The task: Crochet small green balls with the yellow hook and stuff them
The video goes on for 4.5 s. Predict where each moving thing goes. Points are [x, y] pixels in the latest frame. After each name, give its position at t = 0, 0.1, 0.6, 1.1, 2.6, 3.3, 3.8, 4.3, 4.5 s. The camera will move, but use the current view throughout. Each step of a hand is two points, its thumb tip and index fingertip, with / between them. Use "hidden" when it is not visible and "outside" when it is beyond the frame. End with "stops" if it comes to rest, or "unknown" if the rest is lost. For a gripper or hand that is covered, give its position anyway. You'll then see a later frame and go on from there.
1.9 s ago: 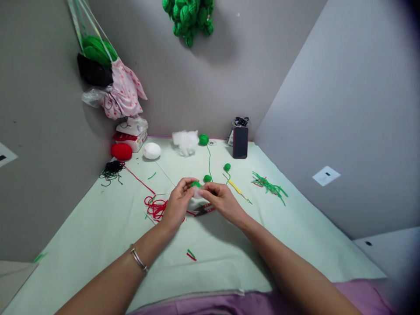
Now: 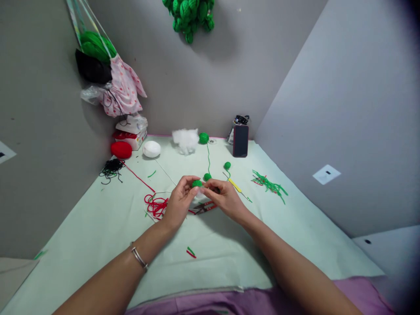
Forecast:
small green crochet ball: [196, 184] [198, 183] [195, 186] [198, 185] [196, 187] [196, 182] [193, 182] [184, 174] [191, 181]
left hand: [200, 186]/[199, 180] [203, 187]/[201, 180] [200, 188]/[196, 184] [200, 184]/[199, 185] [204, 185]/[197, 184] [203, 184]/[197, 180] [198, 181]/[189, 178] [182, 171]/[183, 169] [192, 184]/[192, 179]
right hand: [199, 188]/[206, 195] [201, 186]/[208, 195] [200, 190]/[203, 199] [198, 190]/[206, 196] [200, 194]/[203, 201] [201, 185]/[203, 196] [197, 193]/[200, 203] [213, 177]/[208, 179] [205, 165]/[203, 169]

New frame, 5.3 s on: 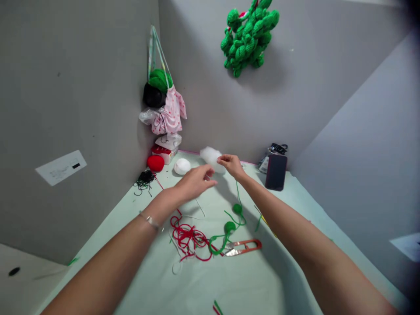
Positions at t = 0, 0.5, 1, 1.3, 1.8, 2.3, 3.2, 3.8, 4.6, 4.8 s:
small green crochet ball: [229, 227] [229, 227] [229, 227] [229, 227] [233, 223] [231, 214] [229, 215] [230, 218] [231, 222] [234, 222]
large wad of white stuffing: [212, 157] [206, 163] [213, 163] [219, 163] stops
small tuft of white stuffing: hidden hidden [208, 179] [196, 179] [216, 205] [221, 216] [220, 220] [228, 214] [224, 219] [232, 219]
left hand: [217, 181]/[216, 175] [211, 164]/[208, 160] [203, 166]/[204, 165] [197, 172]/[196, 172] [233, 207]/[229, 204] [239, 219]/[232, 213] [239, 220]/[228, 212] [224, 211]/[229, 208] [230, 211]/[222, 216] [238, 221]/[229, 214]
right hand: [212, 162]/[213, 157] [212, 168]/[202, 158] unknown

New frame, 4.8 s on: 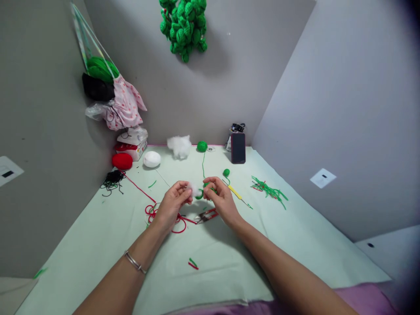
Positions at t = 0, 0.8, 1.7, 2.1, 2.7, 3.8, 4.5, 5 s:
small green crochet ball: [199, 193] [195, 193] [194, 191] [193, 192] [192, 192] [192, 192] [196, 190] [190, 191]
small tuft of white stuffing: [194, 190] [192, 193] [192, 198] [192, 199] [193, 200] [190, 198] [194, 196] [186, 197]
left hand: [197, 189]/[192, 188] [196, 195]/[195, 187] [199, 192]/[197, 188] [194, 188]/[194, 188] [198, 192]/[193, 189] [196, 195]/[192, 188] [198, 192]/[196, 186] [189, 185]/[191, 183]
right hand: [204, 189]/[204, 184] [198, 191]/[201, 199] [195, 197]/[201, 205] [194, 199]/[197, 207] [195, 200]/[196, 208] [193, 203]/[198, 208] [196, 194]/[200, 204] [190, 200]/[193, 208]

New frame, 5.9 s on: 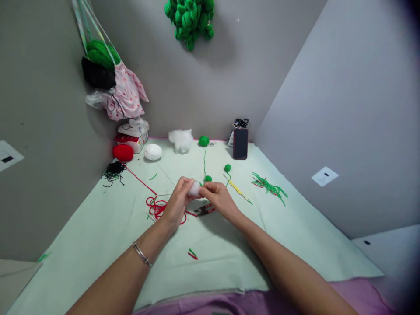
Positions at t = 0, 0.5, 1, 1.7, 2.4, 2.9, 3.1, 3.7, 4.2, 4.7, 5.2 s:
small green crochet ball: [199, 186] [202, 183] [195, 187] [196, 184] [194, 185] [193, 185] [189, 182] [192, 184] [193, 185] [195, 183] [192, 185]
left hand: [196, 179]/[196, 184] [200, 182]/[200, 179] [195, 182]/[197, 180] [197, 185]/[199, 180] [201, 189]/[198, 180] [194, 180]/[196, 177] [190, 178]/[192, 177] [198, 184]/[196, 182] [199, 185]/[198, 183] [197, 185]/[200, 180] [196, 181]/[197, 181]
right hand: [199, 190]/[205, 198] [200, 186]/[206, 197] [195, 199]/[192, 203] [199, 187]/[202, 201] [196, 194]/[193, 199] [192, 195]/[191, 201] [196, 192]/[198, 198] [194, 186]/[200, 193] [194, 186]/[196, 199] [198, 186]/[200, 198] [193, 190]/[193, 202]

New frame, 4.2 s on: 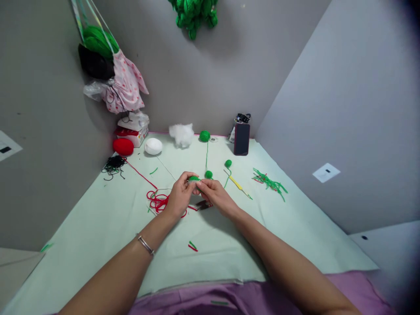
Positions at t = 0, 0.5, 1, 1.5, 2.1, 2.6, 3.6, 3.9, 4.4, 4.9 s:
yellow crochet hook: [236, 184] [236, 184] [236, 184] [236, 184] [236, 184] [236, 184] [236, 184] [236, 184] [236, 184] [232, 175]
left hand: [200, 179]/[199, 177] [198, 179]/[201, 175] [196, 176]/[198, 175] [200, 180]/[203, 178] [197, 178]/[198, 176] [198, 178]/[205, 176] [201, 180]/[196, 178] [193, 177]/[194, 175] [194, 175]/[189, 172] [192, 176]/[187, 170]
right hand: [195, 180]/[196, 194] [198, 180]/[200, 193] [193, 184]/[193, 197] [197, 184]/[199, 195] [194, 193]/[195, 199] [197, 183]/[202, 194] [198, 183]/[198, 195] [193, 197]/[187, 193] [200, 182]/[196, 183] [233, 177]/[228, 176]

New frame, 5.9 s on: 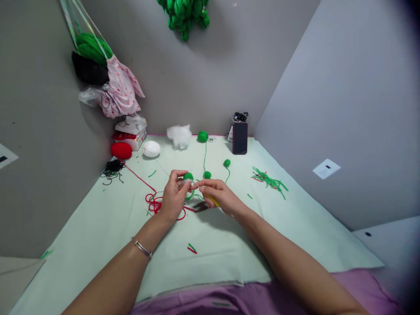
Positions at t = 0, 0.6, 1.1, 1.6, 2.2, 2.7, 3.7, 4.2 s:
small green crochet ball: [188, 178] [187, 178] [189, 177] [192, 181] [188, 178] [191, 179] [194, 185] [180, 174]
yellow crochet hook: [211, 199] [213, 194] [205, 201] [210, 200] [218, 199] [216, 203] [205, 210] [210, 221]
left hand: [194, 181]/[187, 175] [192, 180]/[186, 176] [193, 179]/[187, 175] [195, 181]/[191, 180] [190, 178]/[187, 173] [194, 184]/[190, 175] [195, 185]/[192, 184] [183, 171]/[183, 170]
right hand: [198, 189]/[192, 191] [198, 185]/[195, 190] [196, 192]/[193, 190] [194, 198]/[193, 200] [197, 192]/[191, 201] [198, 188]/[194, 197] [192, 199]/[199, 204] [191, 208]/[188, 216]

